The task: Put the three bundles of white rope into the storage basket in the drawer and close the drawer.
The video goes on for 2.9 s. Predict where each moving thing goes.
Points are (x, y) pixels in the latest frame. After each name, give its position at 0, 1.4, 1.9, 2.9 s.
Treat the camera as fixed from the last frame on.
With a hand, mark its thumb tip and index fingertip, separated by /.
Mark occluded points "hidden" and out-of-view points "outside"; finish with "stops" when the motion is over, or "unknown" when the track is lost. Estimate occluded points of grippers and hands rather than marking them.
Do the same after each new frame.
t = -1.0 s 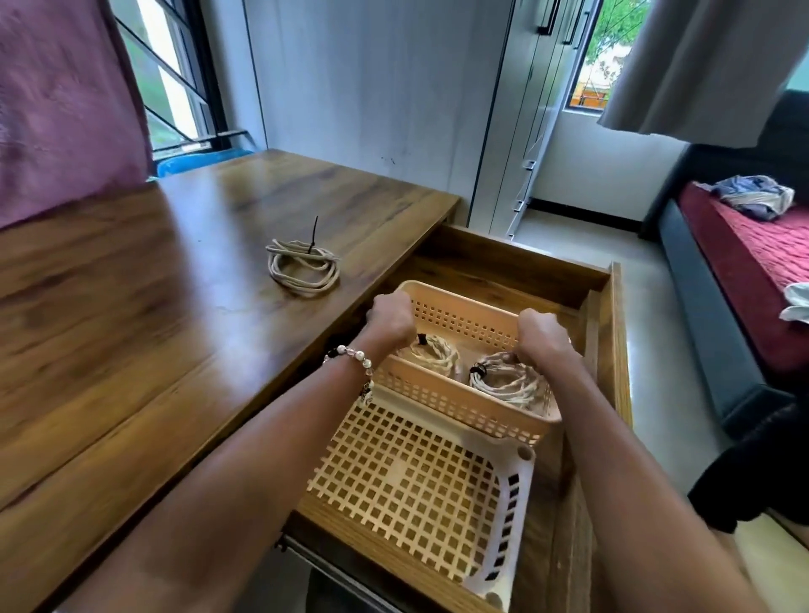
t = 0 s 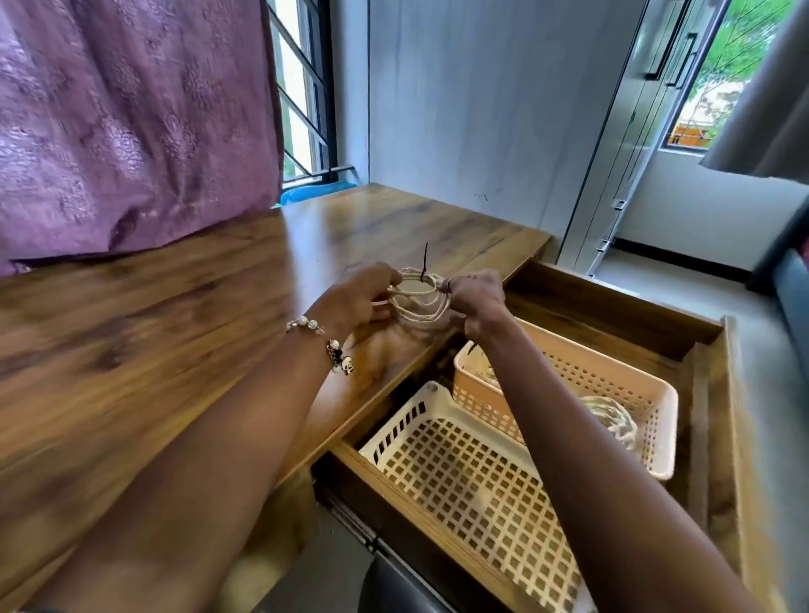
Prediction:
coiled white rope bundle: (420, 300) outside outside hidden
wooden drawer: (556, 449) (538, 474) (507, 453) (447, 379)
left hand: (402, 282)/(400, 280) (516, 430)/(504, 406) (512, 414)/(510, 402) (371, 440)/(365, 353)
right hand: (434, 286)/(439, 294) (690, 479)/(720, 453) (647, 443)/(692, 429) (394, 344)/(416, 339)

